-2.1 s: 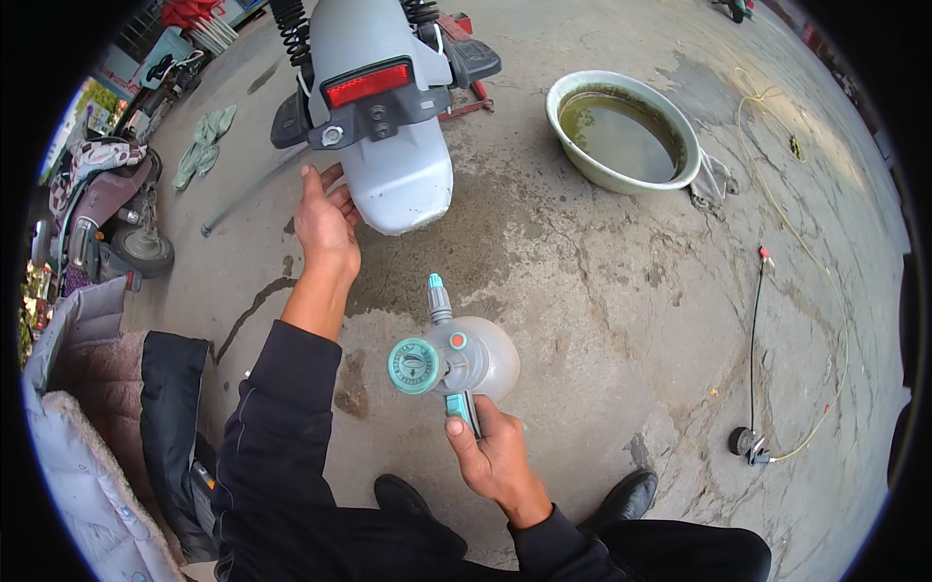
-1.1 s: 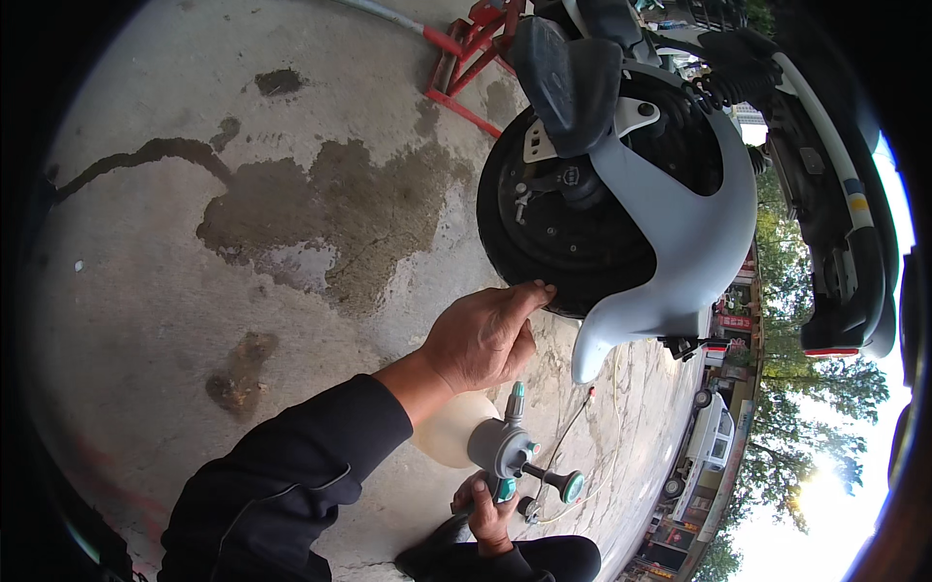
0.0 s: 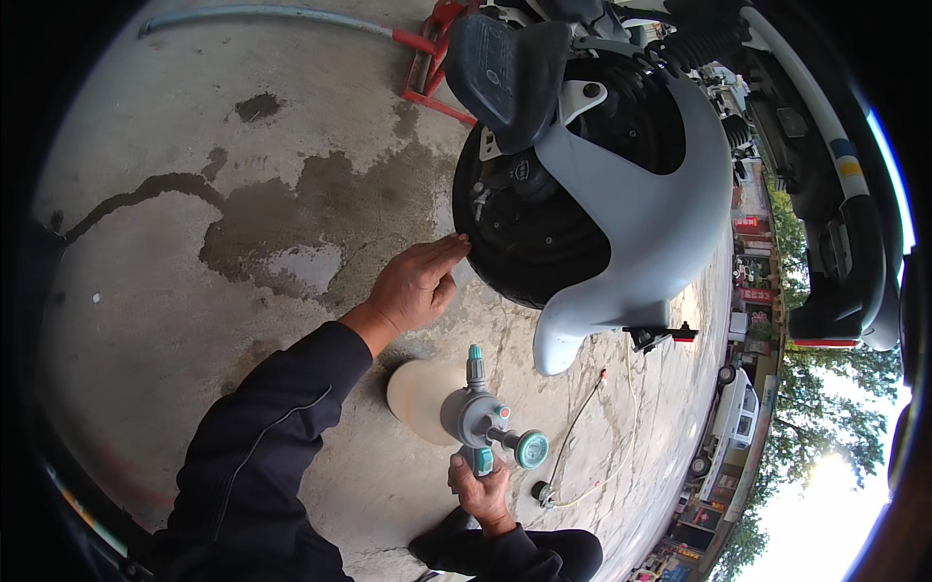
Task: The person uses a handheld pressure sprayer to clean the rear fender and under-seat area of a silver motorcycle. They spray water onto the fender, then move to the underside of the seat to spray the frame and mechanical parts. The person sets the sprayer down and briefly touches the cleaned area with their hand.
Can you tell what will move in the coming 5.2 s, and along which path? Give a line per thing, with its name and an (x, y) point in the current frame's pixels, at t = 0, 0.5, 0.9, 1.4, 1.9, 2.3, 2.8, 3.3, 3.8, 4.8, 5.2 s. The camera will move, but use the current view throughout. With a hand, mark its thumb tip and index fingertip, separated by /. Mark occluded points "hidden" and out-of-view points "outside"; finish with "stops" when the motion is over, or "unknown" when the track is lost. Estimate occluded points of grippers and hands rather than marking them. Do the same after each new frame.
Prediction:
handheld pressure sprayer: (462, 412) (421, 385) (420, 377) (428, 386) (456, 399) (482, 372) (480, 364) stops
black scooter rear wheel: (556, 186) (520, 180) (519, 184) (517, 190) (516, 196) (534, 201) stops
left hand: (450, 270)/(469, 244) (476, 238)/(469, 251) (419, 180)/(423, 180) (424, 216)/(418, 193) (487, 242)/(490, 241) (491, 239)/(489, 241) (495, 246)/(491, 243) (497, 244)/(491, 242) (493, 240)/(489, 238) (495, 239)/(490, 237) (508, 248)/(502, 251)
right hand: (452, 457)/(456, 471) (409, 440)/(424, 433) (393, 427)/(397, 412) (412, 433)/(414, 421) (487, 469)/(437, 461) (500, 443)/(438, 430) (493, 427)/(437, 415) (496, 435)/(437, 415) (495, 436)/(433, 420) stops

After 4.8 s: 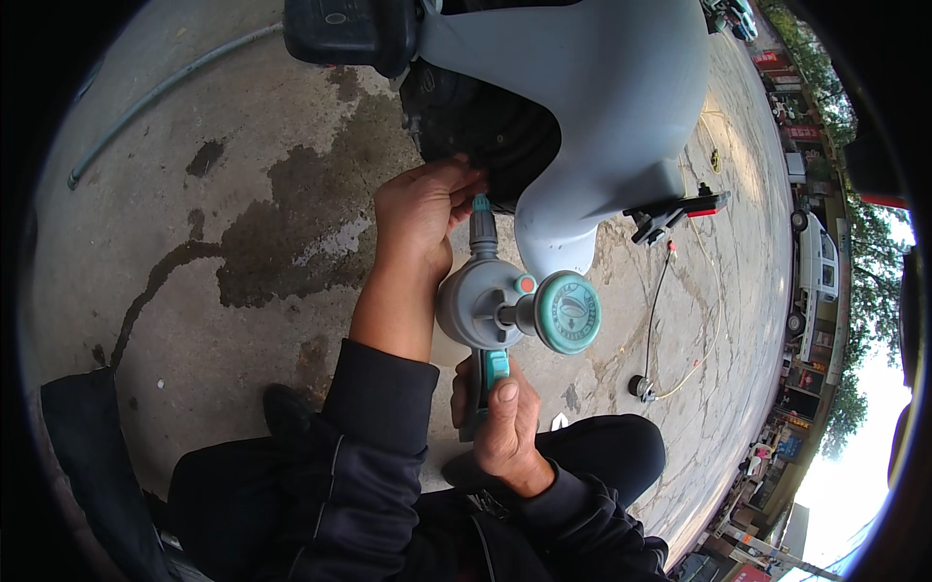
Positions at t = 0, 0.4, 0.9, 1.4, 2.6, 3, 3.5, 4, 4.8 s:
black scooter rear wheel: (485, 105) (489, 104) (515, 103) (520, 102) (519, 101) (517, 98) stops
left hand: (463, 158)/(462, 156) (480, 160)/(479, 165) (478, 168)/(481, 163) (482, 169)/(488, 166) (483, 175)/(483, 160) (474, 174)/(482, 155) (471, 176)/(479, 154) (468, 177)/(479, 153) (484, 144)/(490, 179)
right hand: (511, 382)/(462, 370) (506, 384)/(458, 373) (500, 375)/(442, 367) (493, 386)/(442, 369) (523, 381)/(469, 373) (525, 368)/(469, 370) (530, 376)/(483, 384) (547, 364)/(482, 374) (551, 365)/(491, 375)

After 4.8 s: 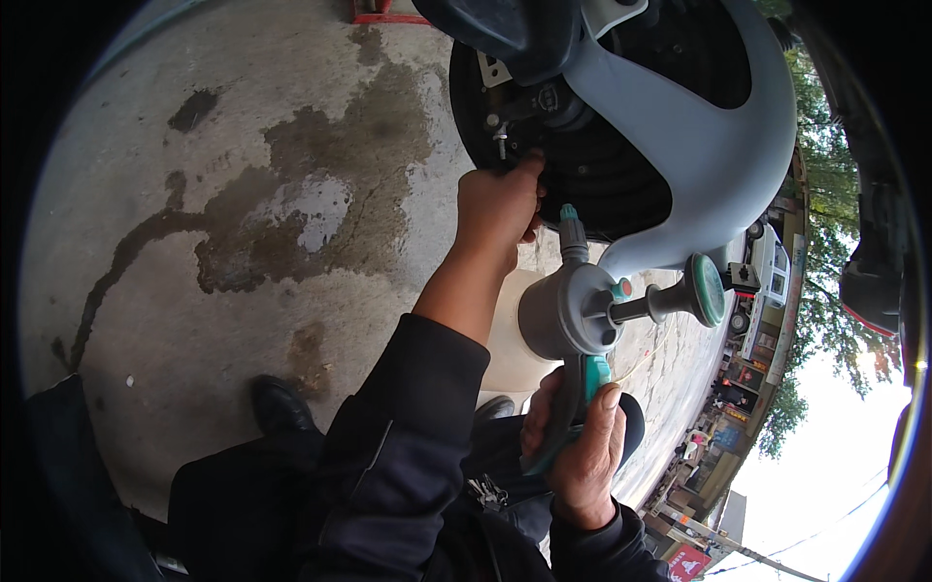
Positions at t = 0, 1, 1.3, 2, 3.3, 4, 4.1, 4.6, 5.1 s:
left hand: (543, 155)/(539, 190) (542, 166)/(537, 175) (544, 165)/(537, 173) (544, 169)/(532, 175) (542, 173)/(536, 168) (532, 170)/(531, 158) (530, 170)/(528, 159) (529, 170)/(527, 162) (539, 166)/(532, 162)

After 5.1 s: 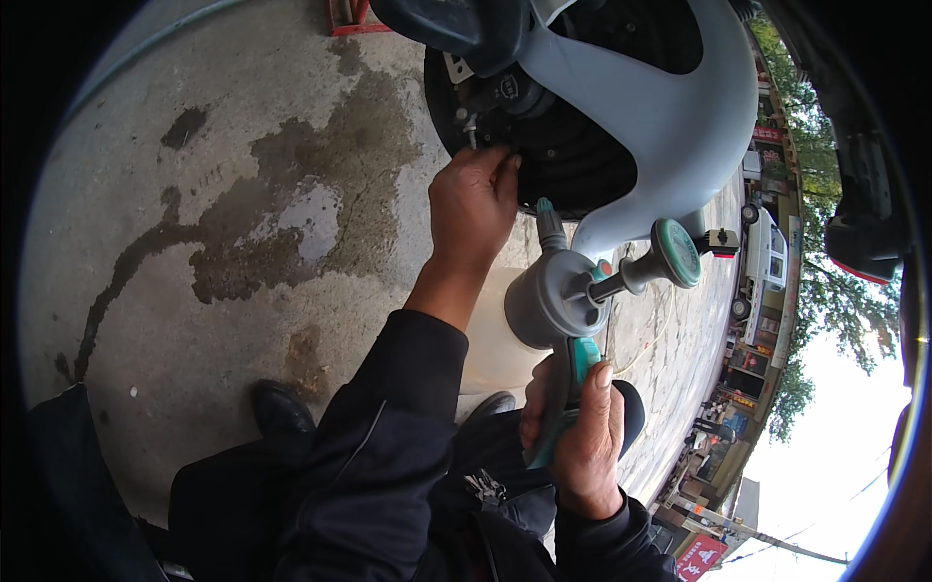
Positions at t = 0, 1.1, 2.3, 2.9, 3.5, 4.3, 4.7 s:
left hand: (513, 156)/(507, 154) (513, 152)/(505, 166) (507, 174)/(506, 164) (498, 173)/(496, 161) (494, 175)/(501, 154) (515, 158)/(495, 178) (509, 152)/(513, 179)

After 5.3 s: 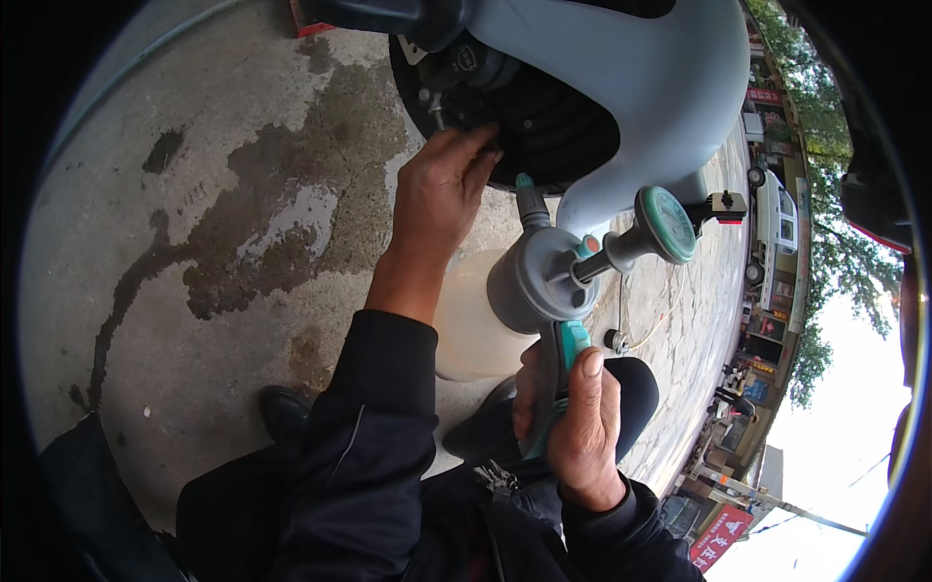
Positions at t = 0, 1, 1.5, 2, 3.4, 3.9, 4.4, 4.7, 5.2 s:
handheld pressure sprayer: (530, 287) (537, 283) (537, 282) (533, 283) (529, 286) (535, 289) (532, 289) (521, 297) (498, 313)
left hand: (492, 150)/(492, 125) (479, 121)/(476, 149) (476, 119)/(477, 144) (481, 127)/(477, 138) (484, 139)/(474, 153) (485, 135)/(479, 155) (486, 134)/(479, 155) (459, 131)/(472, 155) (442, 137)/(454, 152)
right hand: (598, 346)/(524, 363) (594, 342)/(529, 362) (598, 342)/(530, 361) (596, 341)/(527, 362) (593, 345)/(524, 364) (597, 343)/(529, 365) (595, 345)/(526, 366) (589, 355)/(519, 371) (533, 368)/(505, 378)

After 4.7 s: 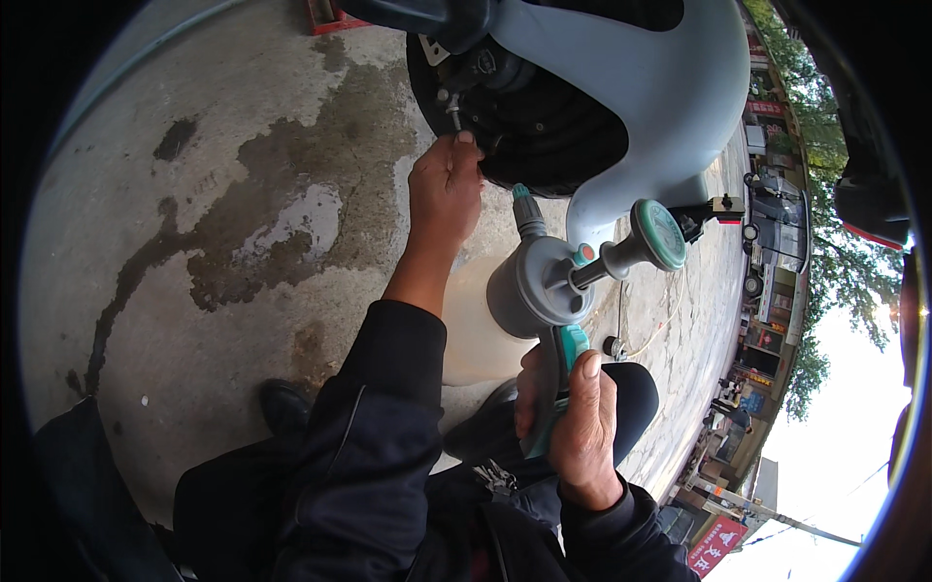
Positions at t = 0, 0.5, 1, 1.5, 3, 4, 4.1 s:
handheld pressure sprayer: (530, 292) (506, 309) (510, 298) (521, 286) stops
left hand: (472, 133)/(482, 157) (454, 138)/(465, 154) (433, 168)/(413, 175) (447, 172)/(406, 171) (447, 174)/(414, 183) stops
right hand: (595, 347)/(525, 366) (539, 362)/(510, 374) (503, 350)/(508, 354) (522, 332)/(525, 340) (515, 332)/(514, 345) stops

